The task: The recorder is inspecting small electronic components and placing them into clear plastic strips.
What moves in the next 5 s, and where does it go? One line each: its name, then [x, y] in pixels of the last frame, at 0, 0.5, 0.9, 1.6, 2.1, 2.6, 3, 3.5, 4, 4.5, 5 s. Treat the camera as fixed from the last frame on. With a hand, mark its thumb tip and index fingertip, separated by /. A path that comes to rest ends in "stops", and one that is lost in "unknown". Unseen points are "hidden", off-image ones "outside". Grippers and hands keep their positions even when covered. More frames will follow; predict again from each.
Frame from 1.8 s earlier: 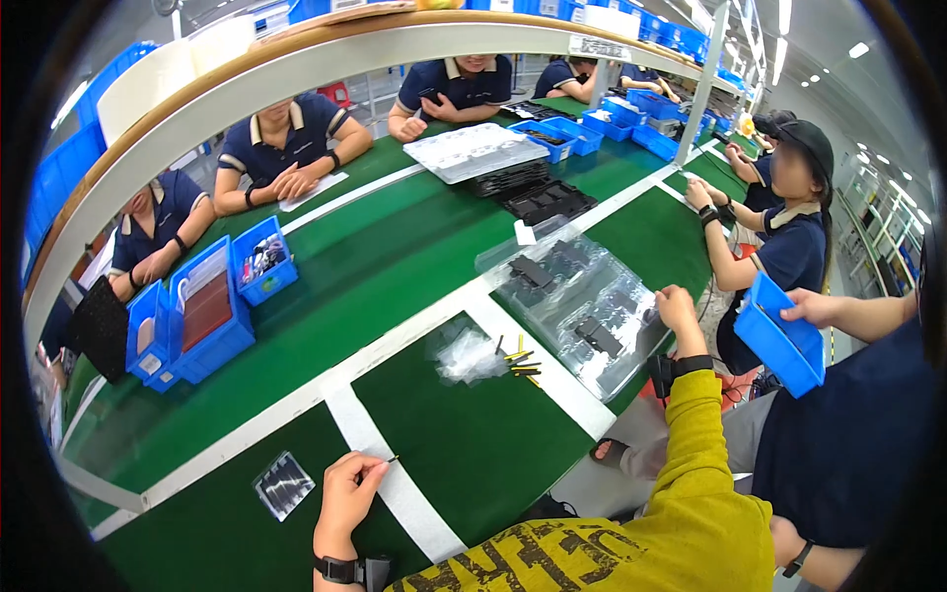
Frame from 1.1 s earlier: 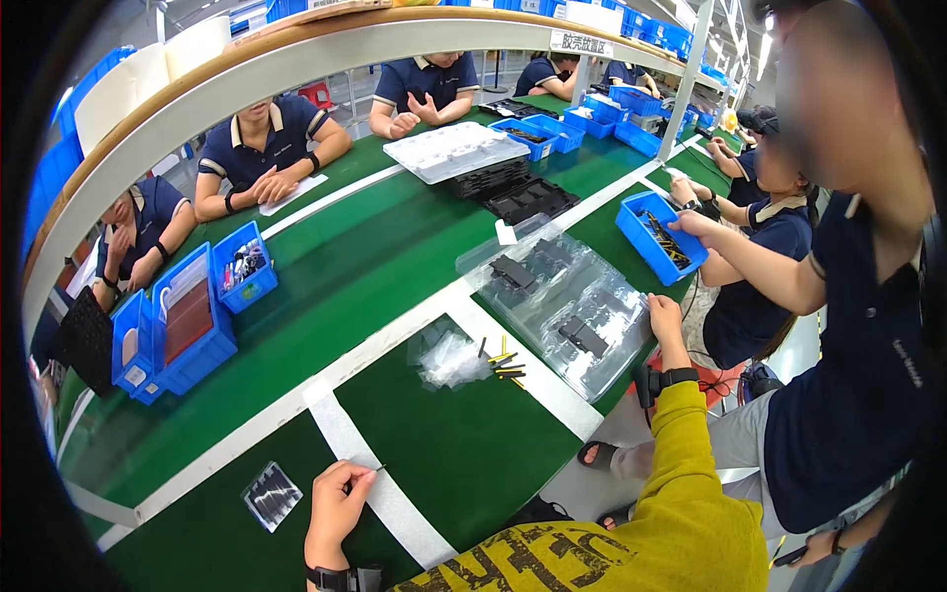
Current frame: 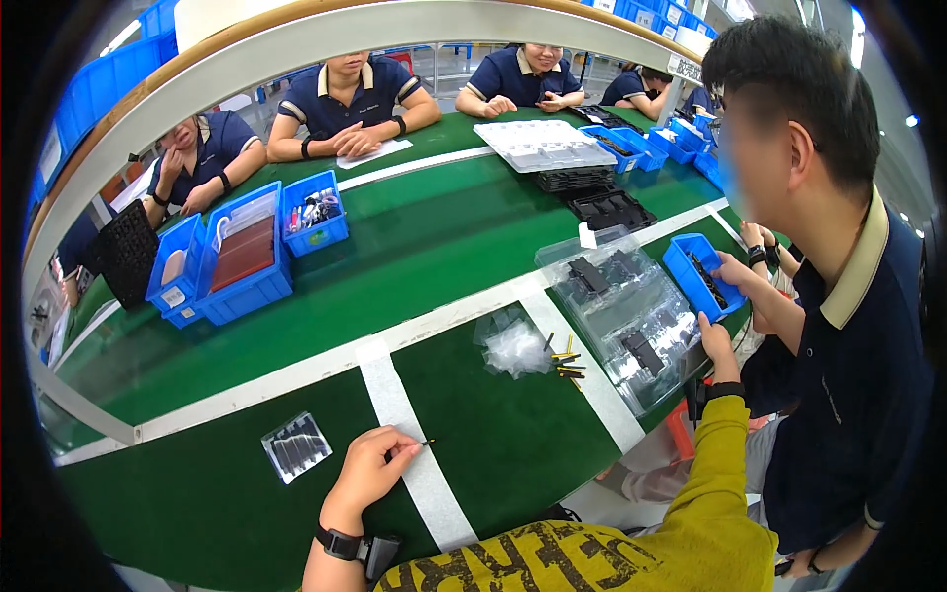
small black and yellow component strip: [426, 443] [427, 441] [426, 443] [432, 436] [484, 448] [556, 386] [601, 343] [641, 298] stops
left hand: [417, 451]/[411, 449] [419, 451]/[413, 448] [419, 450]/[413, 449] [418, 445]/[416, 442] [474, 447]/[476, 443] [471, 445]/[473, 440] [468, 448]/[470, 444] [470, 449]/[473, 443] [474, 448]/[477, 442] [472, 432]/[474, 426] [266, 407]/[269, 400]
right hand: [700, 310]/[706, 334] [700, 315]/[708, 334] [702, 315]/[709, 333] [691, 337]/[700, 327] [489, 451]/[490, 444] [646, 387]/[647, 385] [655, 308]/[670, 291] [637, 303]/[641, 299] [650, 316]/[651, 303] [706, 379]/[708, 373] [394, 416]/[397, 412]

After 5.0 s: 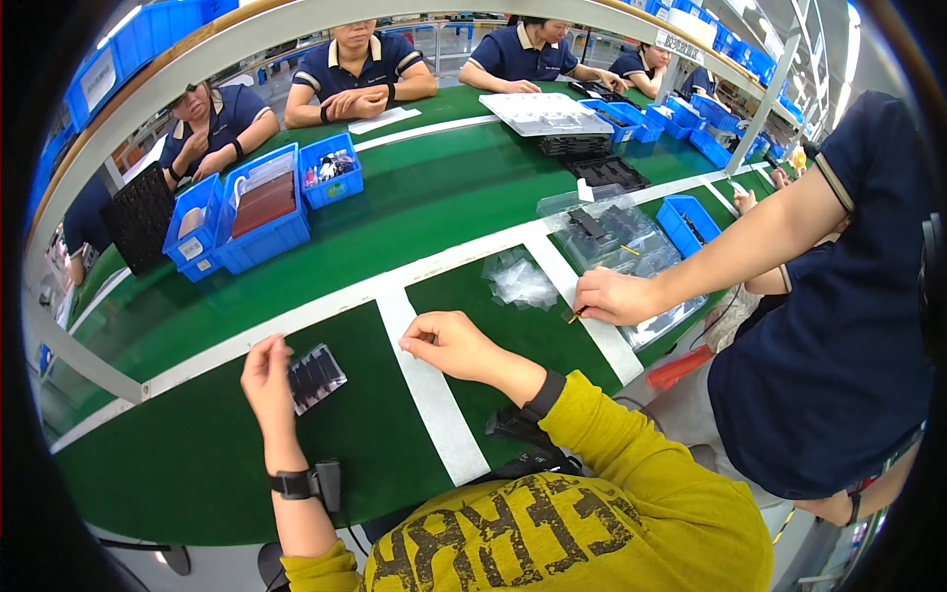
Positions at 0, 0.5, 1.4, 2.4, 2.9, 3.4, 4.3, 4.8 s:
left hand: [279, 345]/[282, 339] [249, 360]/[247, 354] [300, 372]/[297, 356] [283, 374]/[286, 358] stops
right hand: [405, 344]/[407, 342] [419, 341]/[427, 345] [429, 354]/[436, 356] [413, 351]/[420, 352] stops

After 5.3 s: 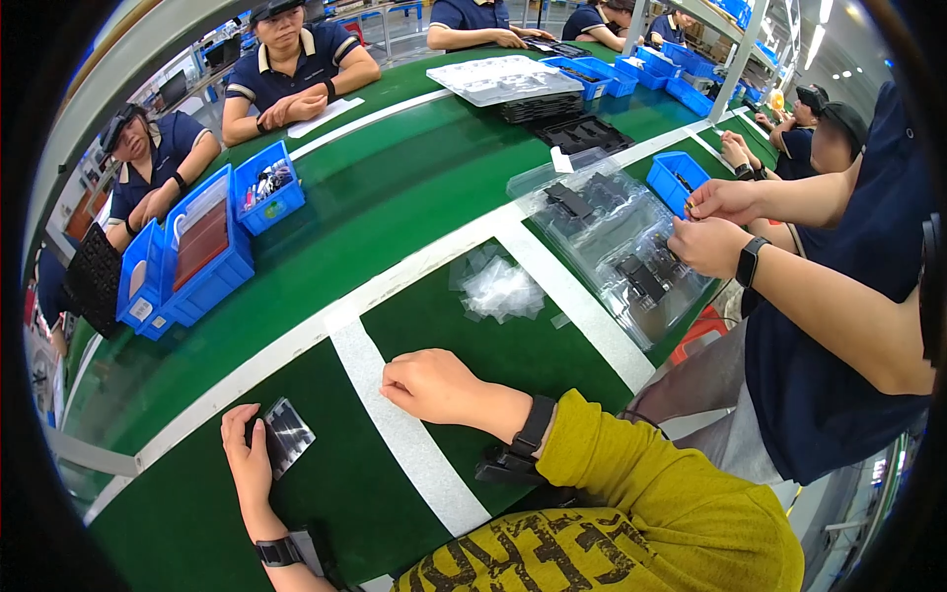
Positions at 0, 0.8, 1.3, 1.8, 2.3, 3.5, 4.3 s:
left hand: [257, 427]/[256, 411] [258, 428]/[254, 410] [261, 429]/[255, 414] [235, 411]/[190, 393] [294, 410]/[237, 381] [196, 432]/[214, 465] [209, 417]/[220, 446]

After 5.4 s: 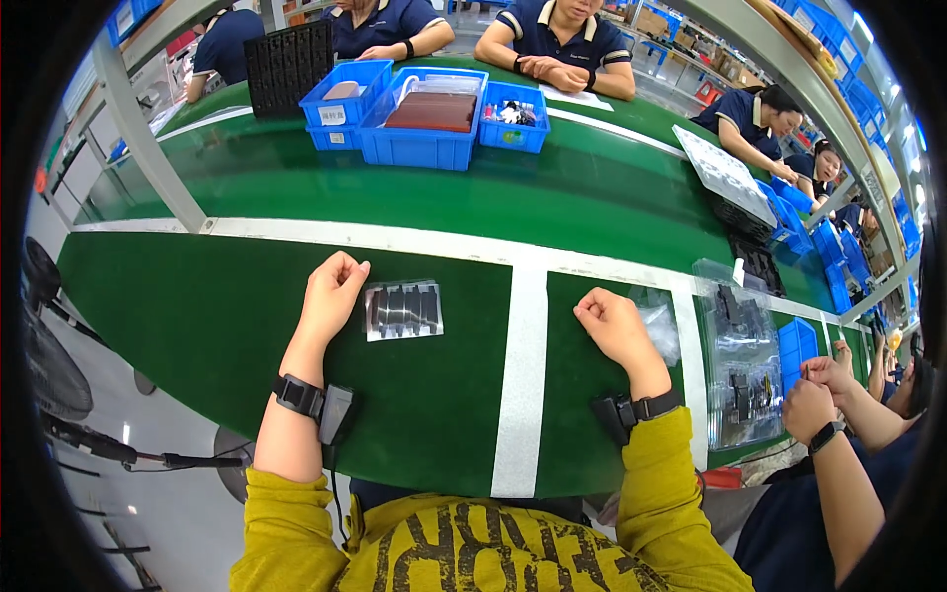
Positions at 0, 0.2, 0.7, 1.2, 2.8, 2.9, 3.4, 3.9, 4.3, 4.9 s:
left hand: [365, 262]/[353, 281] [365, 266]/[355, 281] [368, 269]/[357, 283] [366, 269]/[354, 284] [367, 270]/[357, 282] [368, 270]/[358, 282] [367, 269]/[357, 282] [368, 269]/[357, 281] [367, 270]/[357, 282] [402, 344]/[399, 275]

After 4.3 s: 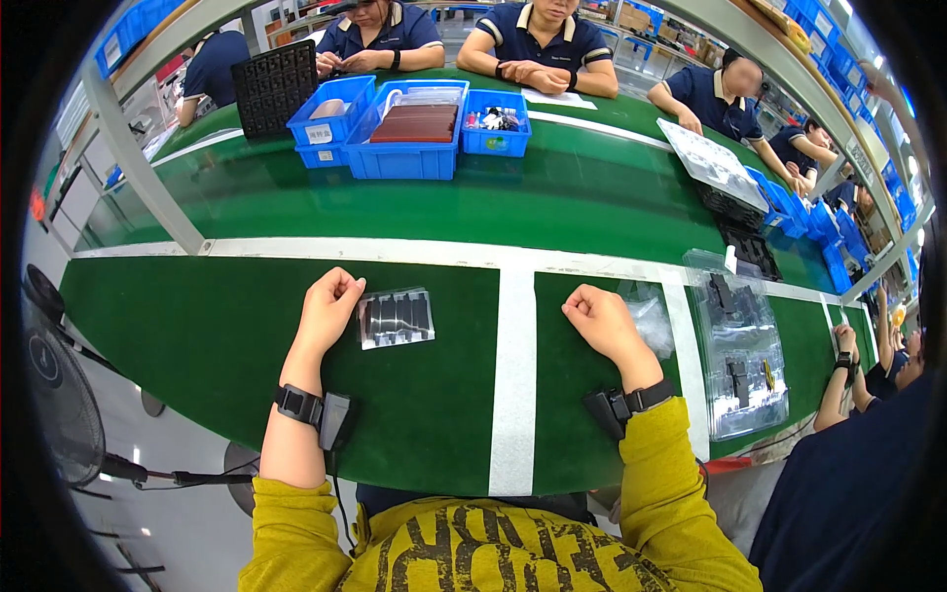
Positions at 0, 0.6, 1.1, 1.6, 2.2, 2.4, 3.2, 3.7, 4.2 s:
left hand: [360, 281]/[352, 293] [397, 350]/[391, 284] [396, 354]/[387, 282] [391, 347]/[379, 292] [369, 353]/[366, 297] [366, 352]/[366, 298] [352, 321]/[355, 292] [356, 315]/[360, 294] [368, 309]/[370, 293]

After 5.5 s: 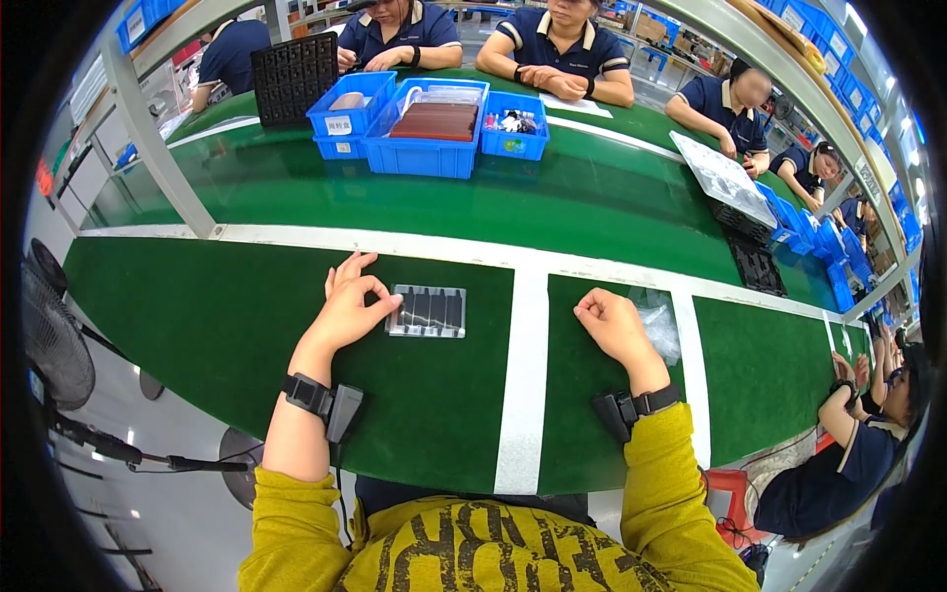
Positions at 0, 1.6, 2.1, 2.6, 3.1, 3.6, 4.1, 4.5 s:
left hand: [394, 306]/[382, 305] [416, 341]/[422, 270] [413, 340]/[420, 272] [409, 340]/[416, 268] [411, 340]/[418, 270] [410, 341]/[418, 270] [398, 325]/[395, 290] [400, 330]/[394, 291]

